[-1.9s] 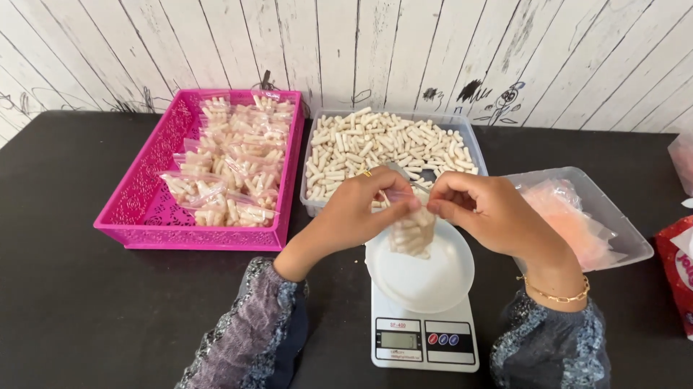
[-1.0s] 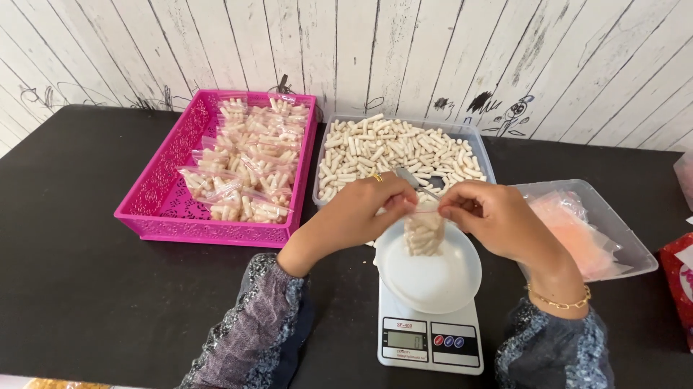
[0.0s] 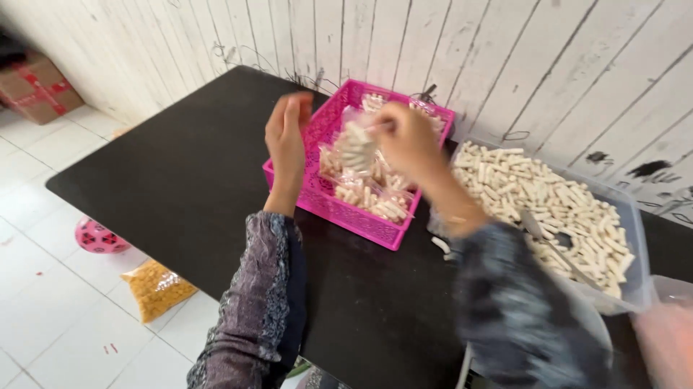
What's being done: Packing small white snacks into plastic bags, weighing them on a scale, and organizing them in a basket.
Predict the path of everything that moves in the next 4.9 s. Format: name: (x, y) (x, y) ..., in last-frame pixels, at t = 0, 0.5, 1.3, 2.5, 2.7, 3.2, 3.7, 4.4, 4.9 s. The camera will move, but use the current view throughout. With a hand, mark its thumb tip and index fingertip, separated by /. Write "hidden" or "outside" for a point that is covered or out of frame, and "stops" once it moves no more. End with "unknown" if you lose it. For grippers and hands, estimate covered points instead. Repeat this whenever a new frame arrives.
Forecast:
small clear bag of white snacks: (356, 145) (329, 166) (334, 177) stops
small clear zip bag for snacks: hidden hidden hidden (597, 204) (576, 227) (591, 218) (576, 222) (573, 223) (566, 224)
left hand: (295, 98)/(312, 97) (314, 163)/(312, 144) (482, 192)/(502, 182) (613, 206)/(607, 181) (619, 211)/(613, 196) (595, 201)/(581, 221) (589, 269)/(618, 190) (576, 250)/(585, 206) (570, 227)/(581, 204)
right hand: (370, 134)/(371, 129) (337, 166)/(340, 165) outside (629, 214)/(641, 194) (592, 222)/(604, 210) (624, 206)/(593, 208) (596, 223)/(604, 221) (600, 222)/(580, 221) (554, 228)/(564, 222)

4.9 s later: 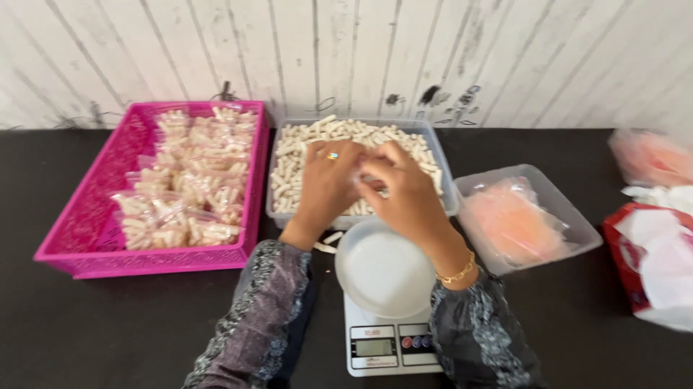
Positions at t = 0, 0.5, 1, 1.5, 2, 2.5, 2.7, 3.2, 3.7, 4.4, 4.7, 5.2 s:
small clear zip bag for snacks: (365, 176) (336, 164) stops
metal spoon: hidden (380, 187) (382, 181) (397, 170) (406, 176) (418, 167) (408, 149) (398, 135) (401, 175) (421, 151) (382, 137) (361, 135)
left hand: (373, 176)/(368, 154) (369, 176)/(339, 162) (364, 178)/(337, 164) (368, 178)/(339, 165) (366, 181)/(340, 170) (363, 179)/(338, 170) (366, 181)/(341, 171) (370, 182)/(342, 168) stops
right hand: (356, 185)/(360, 177) (386, 193)/(395, 181) (400, 188)/(404, 185) (402, 160)/(405, 153) (408, 163)/(403, 171) (441, 145)/(433, 157) (441, 119)/(438, 130) (423, 112)/(417, 124) (404, 163)/(398, 172) (453, 128)/(447, 136) (391, 109)/(389, 122) (365, 111)/(364, 123)

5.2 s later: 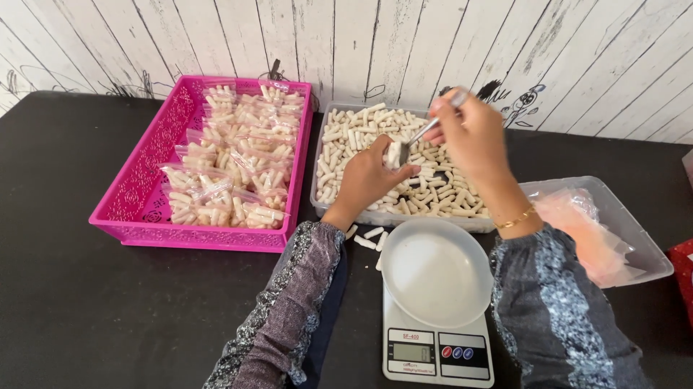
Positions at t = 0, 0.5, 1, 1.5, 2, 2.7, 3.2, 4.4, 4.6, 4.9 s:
metal spoon: (427, 128) (420, 143) (466, 133) (438, 172) (456, 166) (450, 170) (472, 132) (470, 155) (452, 174) (452, 169)
left hand: (420, 173)/(393, 155) (421, 173)/(397, 158) (420, 171)/(395, 158) (420, 170)/(393, 160) (414, 164)/(389, 155) (412, 160)/(387, 153) (413, 157)/(389, 152) (416, 168)/(391, 155) stops
right hand: (438, 102)/(433, 114) (435, 120)/(430, 132) (511, 116)/(500, 124) (455, 158)/(445, 165) (490, 151)/(480, 158) (477, 157)/(464, 165) (505, 111)/(493, 123) (494, 138)/(483, 148) (474, 160)/(464, 167) (475, 153)/(464, 161)

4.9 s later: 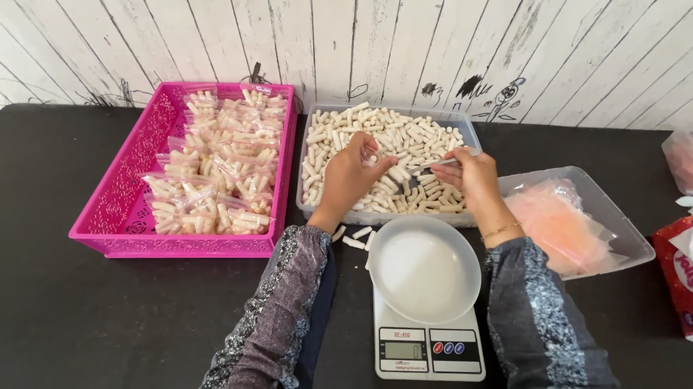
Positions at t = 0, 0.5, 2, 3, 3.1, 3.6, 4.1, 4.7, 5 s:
small clear zip bag for snacks: (370, 157) (372, 157) (371, 158) (372, 156) (373, 158) (379, 164) (376, 171) (384, 192) (386, 206)
metal spoon: (435, 165) (455, 129) (454, 137) (443, 131) (425, 136) (419, 154) (474, 145) (425, 191) (424, 195)
left hand: (397, 165)/(373, 154) (399, 169)/(375, 155) (398, 163)/(373, 153) (402, 167)/(374, 153) (409, 172)/(382, 155) (416, 173)/(392, 154) (409, 185)/(393, 162) (400, 169)/(400, 151) (397, 169)/(407, 180)
right hand: (457, 149)/(446, 158) (497, 107)/(489, 116) (482, 115)/(470, 129) (480, 111)/(471, 123) (456, 114)/(448, 127) (441, 136)/(430, 152) (526, 128)/(505, 144) (448, 193)/(445, 188) (439, 199)/(435, 198)

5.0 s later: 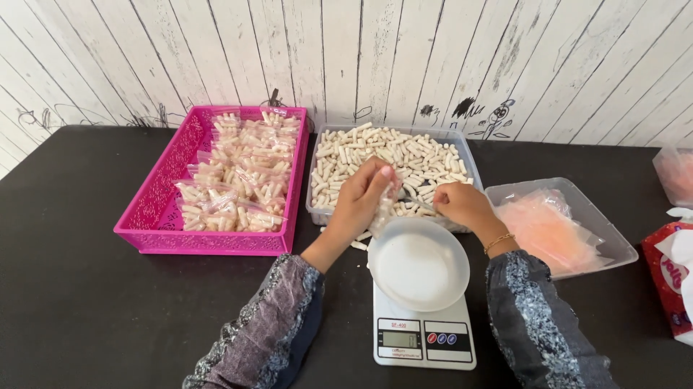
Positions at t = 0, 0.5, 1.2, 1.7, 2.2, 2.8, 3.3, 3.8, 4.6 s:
small clear zip bag for snacks: (383, 203) (401, 222) (414, 249) (412, 274) (412, 274) (403, 247) (402, 240) (405, 239) (403, 253)
left hand: (391, 170)/(400, 180) (410, 185)/(418, 182) (414, 228)/(415, 226) (384, 200)/(388, 192) (376, 200)/(377, 192) (406, 241)/(411, 226) (406, 223)/(407, 216) (395, 222)/(397, 220) (403, 230)/(404, 231)
right hand: (436, 205)/(433, 205) (405, 208)/(410, 200) (425, 229)/(424, 227) (422, 243)/(418, 236) (417, 236)/(413, 237) (416, 232)/(411, 232) (414, 224)/(414, 218) (420, 231)/(418, 226) (401, 238)/(407, 229)

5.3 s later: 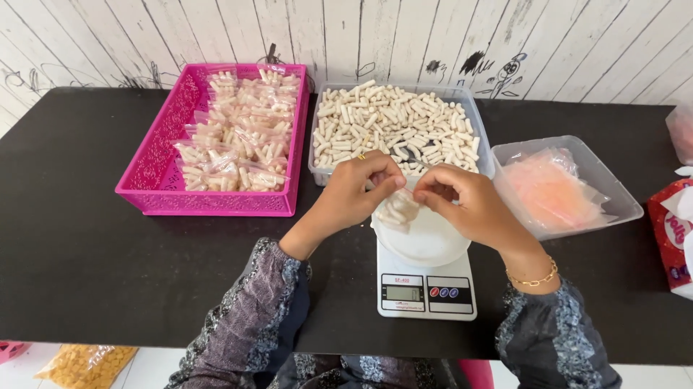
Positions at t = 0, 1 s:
small clear zip bag for snacks: (397, 209) (170, 144)
left hand: (400, 181)/(400, 184) (148, 115)/(151, 105)
right hand: (415, 190)/(418, 194) (179, 132)/(188, 129)

